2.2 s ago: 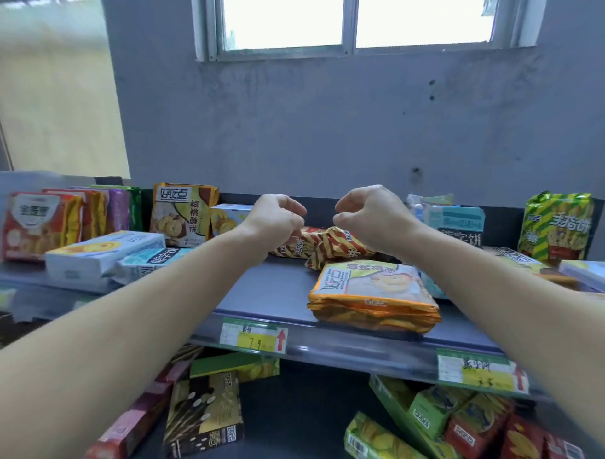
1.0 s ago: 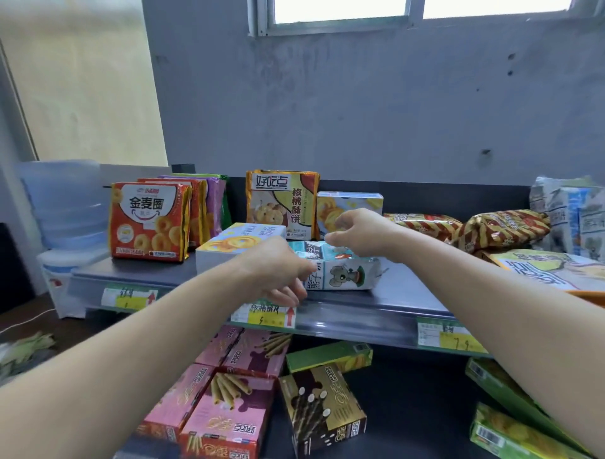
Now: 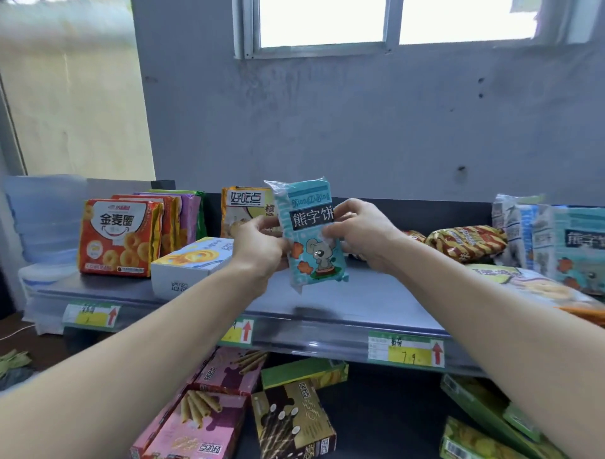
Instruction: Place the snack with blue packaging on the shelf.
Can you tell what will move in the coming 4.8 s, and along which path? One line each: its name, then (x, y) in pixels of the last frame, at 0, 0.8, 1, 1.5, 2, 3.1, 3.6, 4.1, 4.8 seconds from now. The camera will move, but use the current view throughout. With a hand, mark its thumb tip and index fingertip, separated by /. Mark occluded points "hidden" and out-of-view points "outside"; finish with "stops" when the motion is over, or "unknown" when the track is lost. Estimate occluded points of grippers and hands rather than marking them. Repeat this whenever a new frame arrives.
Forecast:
blue koala biscuit packet: (310, 233) outside outside outside outside hidden hidden outside outside
left hand: (296, 239)/(292, 222) outside outside (590, 267)/(594, 258) (585, 271)/(591, 260) (201, 243)/(207, 236) (196, 235)/(203, 229) (354, 241)/(360, 237) (455, 242)/(443, 226)
right hand: (323, 233)/(327, 219) outside outside outside outside (261, 231)/(263, 228) (254, 243)/(257, 243) (403, 211)/(404, 215) (477, 221)/(482, 227)

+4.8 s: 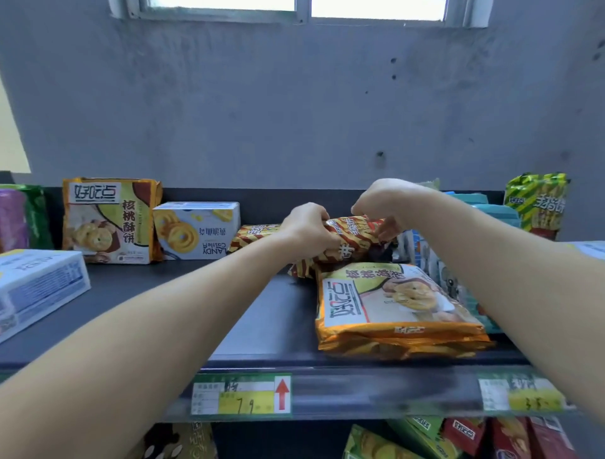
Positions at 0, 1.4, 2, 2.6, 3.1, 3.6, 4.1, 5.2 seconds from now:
red and yellow striped biscuit bag: (342, 241) (369, 154) outside outside outside outside outside outside
white Landy Castle cookie box: (588, 249) (588, 249) (588, 249) (588, 249) (588, 249) outside outside outside
left hand: (337, 238)/(329, 219) (351, 162)/(310, 133) outside outside unknown
right hand: (359, 212)/(364, 219) (362, 173)/(395, 144) outside outside (602, 207)/(577, 226) outside (594, 230)/(589, 229) (564, 225)/(556, 228)

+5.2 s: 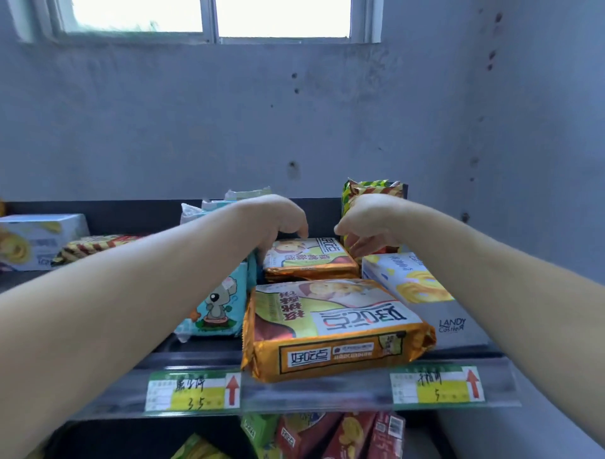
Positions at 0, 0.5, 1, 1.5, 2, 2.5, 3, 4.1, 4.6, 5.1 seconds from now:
orange walnut cookie pack: (308, 258) (308, 258) (316, 259) (302, 241) (297, 194) (292, 143) (286, 133) (122, 105) outside outside
left hand: (301, 231)/(285, 228) (298, 250)/(279, 242) (287, 254)/(276, 248) (290, 203)/(293, 201) (294, 132)/(303, 122) (244, 131)/(241, 96) (249, 157)/(229, 133) (118, 140)/(117, 130) outside outside
right hand: (334, 228)/(341, 232) (326, 249)/(338, 242) (320, 248)/(325, 242) (320, 239)/(313, 238) (316, 230)/(314, 231) (299, 186)/(298, 185) (311, 162)/(323, 141) (195, 76)/(192, 61) (62, 100)/(69, 86) outside

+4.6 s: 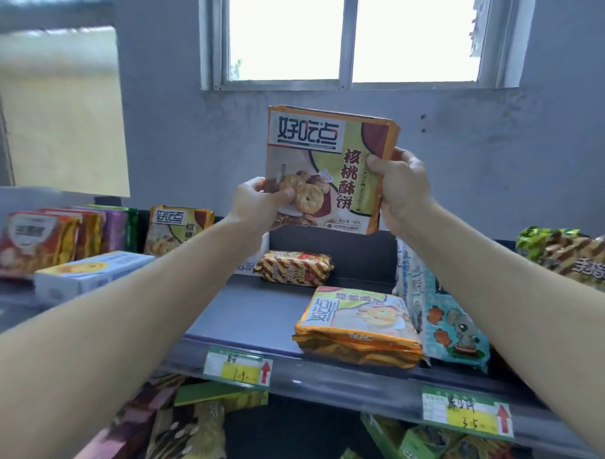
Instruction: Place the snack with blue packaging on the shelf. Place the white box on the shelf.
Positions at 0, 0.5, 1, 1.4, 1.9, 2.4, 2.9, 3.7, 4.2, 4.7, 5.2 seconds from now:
orange walnut cookie pack: (329, 170) (209, 163) (111, 170) (124, 186) (146, 227) (152, 240) (135, 241) stops
orange walnut cookie pack: (589, 374) (589, 374) (589, 374) (589, 374) (589, 374) (589, 374) (589, 374) (589, 374) (589, 374) outside outside
left hand: (294, 191)/(290, 184) (177, 182)/(166, 173) (102, 188)/(89, 182) (120, 204)/(112, 197) (130, 233)/(137, 225) (127, 241)/(135, 240) (136, 217)/(143, 209) (357, 276)/(357, 272) (556, 341)/(551, 343) (576, 377)/(561, 361) (579, 371)/(577, 345)
right hand: (368, 159)/(373, 149) (249, 157)/(250, 147) (157, 164)/(155, 149) (162, 180)/(161, 165) (184, 218)/(171, 206) (191, 240)/(181, 233) (190, 221)/(202, 211) (493, 267)/(488, 260) outside outside outside

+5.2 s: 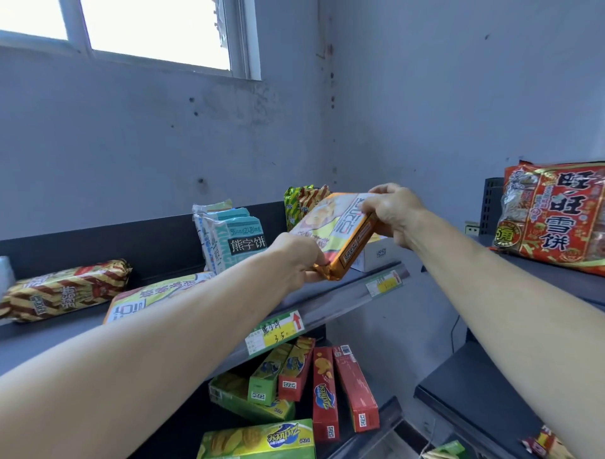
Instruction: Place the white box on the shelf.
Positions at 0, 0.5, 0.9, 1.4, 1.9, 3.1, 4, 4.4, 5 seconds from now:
orange walnut cookie pack: (336, 233) (381, 207) (299, 252) (11, 238) outside outside outside stops
left hand: (322, 267)/(320, 253) (337, 210)/(308, 163) (255, 235)/(272, 213) outside outside outside outside outside unknown
right hand: (361, 212)/(364, 195) (398, 175)/(401, 130) (276, 206)/(253, 174) outside/(55, 208) outside outside outside outside outside

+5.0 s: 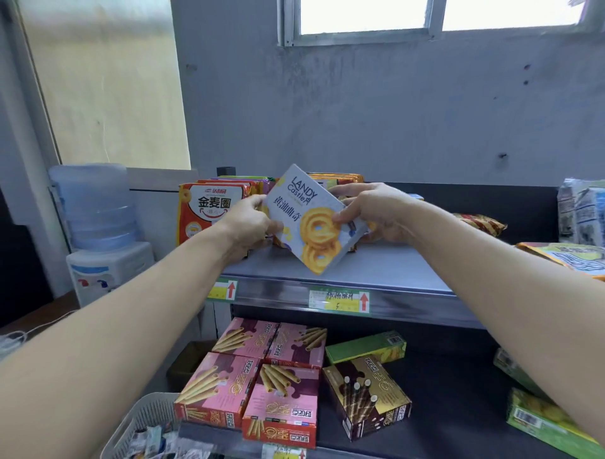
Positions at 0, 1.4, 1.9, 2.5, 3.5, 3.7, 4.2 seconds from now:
white Landy Castle cookie box: (314, 219) outside outside outside (507, 184) (481, 174) (457, 170)
left hand: (283, 227)/(282, 206) outside outside (580, 179)/(557, 170) (465, 192)/(443, 185) (447, 182)/(426, 176) (433, 180)/(412, 175)
right hand: (331, 224)/(321, 196) outside outside outside (505, 185)/(498, 173) (494, 190)/(481, 187) (458, 220)/(452, 213)

